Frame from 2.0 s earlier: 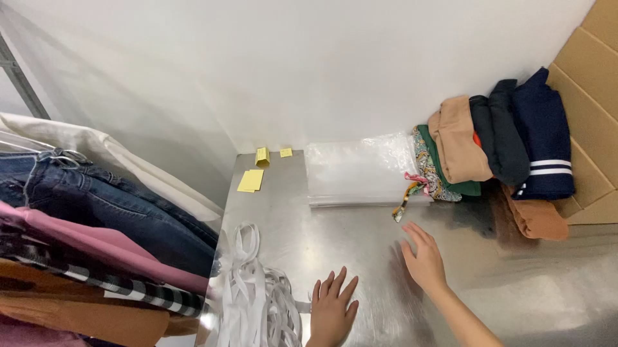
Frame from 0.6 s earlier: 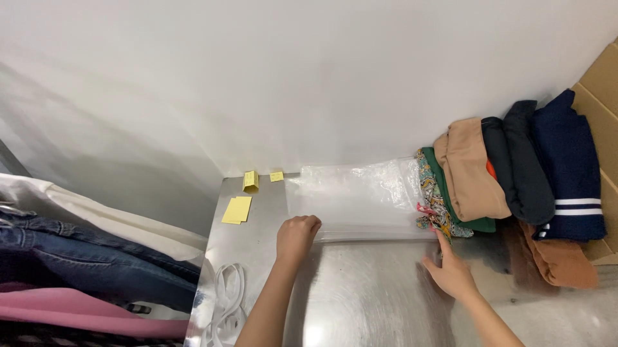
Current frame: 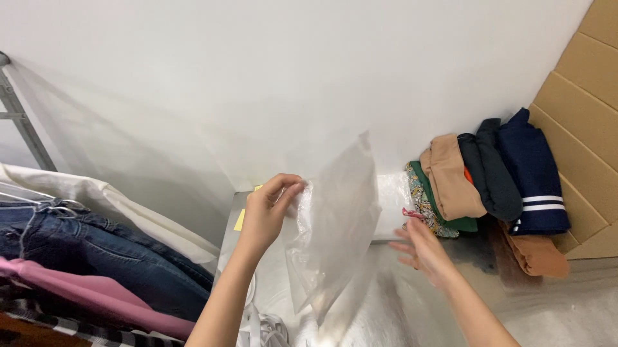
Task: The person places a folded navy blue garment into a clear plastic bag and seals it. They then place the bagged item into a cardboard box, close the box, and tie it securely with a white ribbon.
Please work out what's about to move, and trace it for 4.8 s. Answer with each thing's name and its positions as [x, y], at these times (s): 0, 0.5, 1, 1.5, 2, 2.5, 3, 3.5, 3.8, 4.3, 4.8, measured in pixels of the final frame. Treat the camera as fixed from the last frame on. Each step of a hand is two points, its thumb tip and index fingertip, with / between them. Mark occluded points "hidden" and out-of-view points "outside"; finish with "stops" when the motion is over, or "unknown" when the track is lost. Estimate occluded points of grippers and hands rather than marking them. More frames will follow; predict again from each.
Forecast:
clear plastic bag: [333, 231] [325, 276] [395, 342] outside outside outside [356, 344] [378, 327] [378, 319] [376, 321] [387, 321]
clear plastic bag: hidden hidden hidden outside outside outside [373, 202] [356, 202] stops
left hand: [300, 188]/[304, 185] [277, 225]/[281, 232] outside outside [306, 327]/[308, 311] [240, 320]/[248, 306] outside outside outside outside outside
right hand: [409, 218]/[411, 219] [370, 267]/[373, 261] [433, 302]/[431, 297] [412, 321]/[415, 320] outside/[372, 344] outside [401, 252]/[399, 206] outside outside outside outside

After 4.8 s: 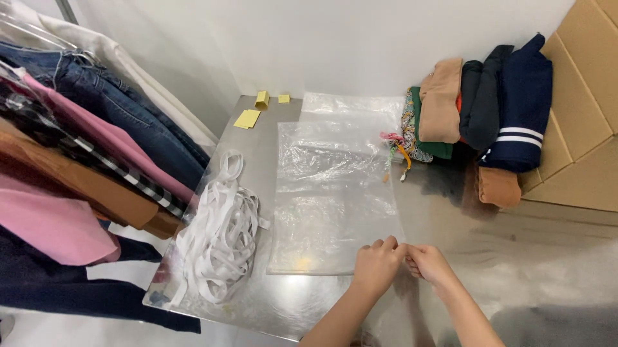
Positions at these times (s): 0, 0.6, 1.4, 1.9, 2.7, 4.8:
clear plastic bag: [336, 198] [365, 205] [383, 213] [377, 215] [398, 221] hidden
left hand: [382, 258]/[394, 256] [327, 294]/[326, 288] [362, 300]/[357, 290] [386, 279]/[396, 264] [413, 252]/[452, 250] unknown
right hand: [403, 248]/[418, 259] [449, 233]/[464, 242] [467, 242]/[477, 254] [474, 261]/[470, 251] [359, 211]/[366, 175] outside

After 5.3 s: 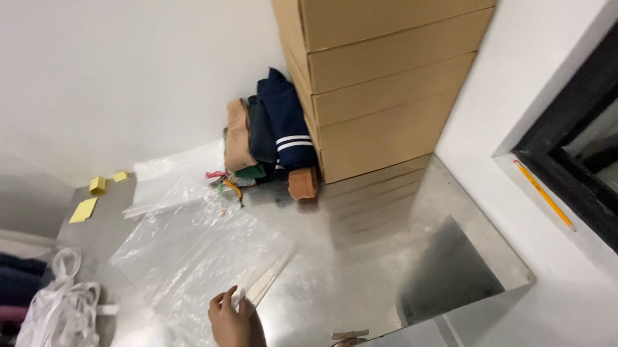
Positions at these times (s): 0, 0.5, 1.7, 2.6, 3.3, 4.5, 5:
clear plastic bag: [203, 265] [203, 257] [186, 204] [217, 221] [211, 230] stops
folded navy garment with white stripes: [286, 120] [286, 120] [286, 120] [281, 121] [269, 128] [254, 273] [253, 272]
left hand: [242, 303]/[235, 287] [211, 299]/[210, 285] [169, 269]/[164, 249] [191, 280]/[195, 262] [205, 255]/[200, 241] [222, 281]/[248, 268] [234, 261]/[252, 268]

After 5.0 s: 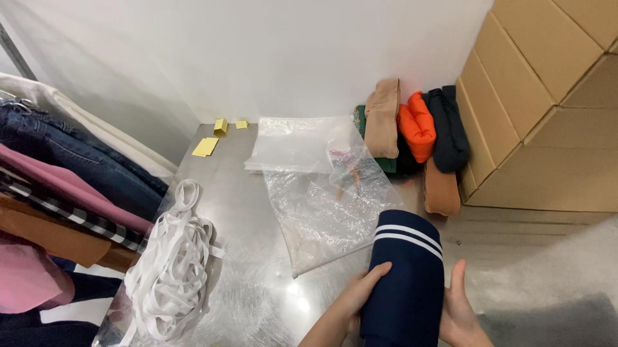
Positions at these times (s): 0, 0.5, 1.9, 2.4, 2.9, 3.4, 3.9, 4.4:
clear plastic bag: [323, 207] [334, 199] [325, 231] [305, 281] [323, 277] [332, 271] [334, 264] [326, 258]
folded navy garment with white stripes: [404, 281] [428, 277] [315, 236] [278, 278] [301, 271] [315, 267] [307, 260] [288, 222]
left hand: [389, 264]/[391, 272] [314, 263]/[317, 260] [284, 338]/[301, 306] outside outside outside/[302, 339] [294, 320]/[283, 332] [295, 323]/[284, 332]
right hand: [457, 262]/[406, 268] [445, 271]/[433, 270] [332, 211]/[319, 224] [293, 250]/[279, 260] [355, 270]/[372, 253] [324, 304]/[315, 274] [314, 296]/[311, 273] [292, 255]/[288, 237]

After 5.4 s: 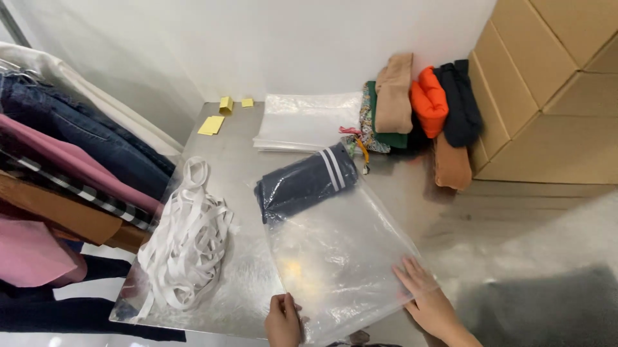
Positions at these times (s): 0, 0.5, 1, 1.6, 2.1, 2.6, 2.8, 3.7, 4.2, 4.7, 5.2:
clear plastic bag: [333, 241] [331, 257] [331, 262] [323, 252] [326, 239] [323, 239] [324, 240] [327, 250] [323, 250] [319, 241] [317, 232]
folded navy garment with white stripes: [306, 183] [306, 201] [305, 205] [308, 191] stops
left hand: [287, 295]/[292, 303] [274, 327]/[270, 336] [294, 240]/[290, 223] [298, 263]/[290, 242] [303, 235]/[288, 220] [299, 278]/[287, 256] [289, 295]/[278, 275] outside [275, 320]/[276, 319] [275, 276]/[278, 280] [275, 260]/[281, 266]
right hand: [401, 294]/[393, 266] [436, 245]/[425, 242] [324, 228]/[318, 210] [333, 248]/[330, 225] [334, 239]/[333, 214] [365, 290]/[362, 260] [375, 306]/[372, 275] outside [281, 313]/[282, 319] [280, 268]/[286, 282] [280, 258]/[292, 269]

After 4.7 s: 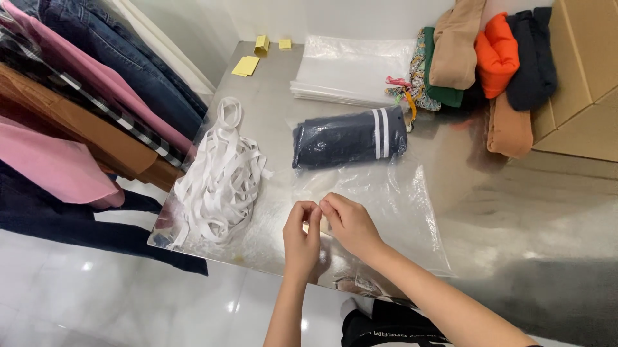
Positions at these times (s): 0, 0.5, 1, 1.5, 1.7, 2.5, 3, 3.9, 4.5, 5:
clear plastic bag: [362, 183] [361, 174] [361, 174] [351, 182] [355, 195] [355, 167] [354, 98] [384, 195] [385, 208] [385, 217]
folded navy garment with white stripes: [350, 138] [350, 138] [350, 138] [350, 138] [350, 138] [350, 129] [353, 103] [381, 180] [379, 196] [382, 204]
left hand: [318, 209]/[320, 213] [318, 194]/[323, 201] [313, 192]/[321, 201] [259, 197]/[267, 214] [263, 198]/[284, 225] [284, 156]/[282, 161] [275, 73]/[280, 77] [315, 218]/[316, 226] [318, 235]/[312, 246] [309, 226]/[300, 225]
right hand: [323, 202]/[327, 217] [325, 192]/[335, 204] [331, 201]/[339, 209] [483, 249]/[491, 260] [470, 219]/[464, 224] [431, 142]/[427, 147] [436, 68]/[431, 74] [461, 213]/[459, 222] [462, 222]/[455, 224] [469, 213]/[470, 208]

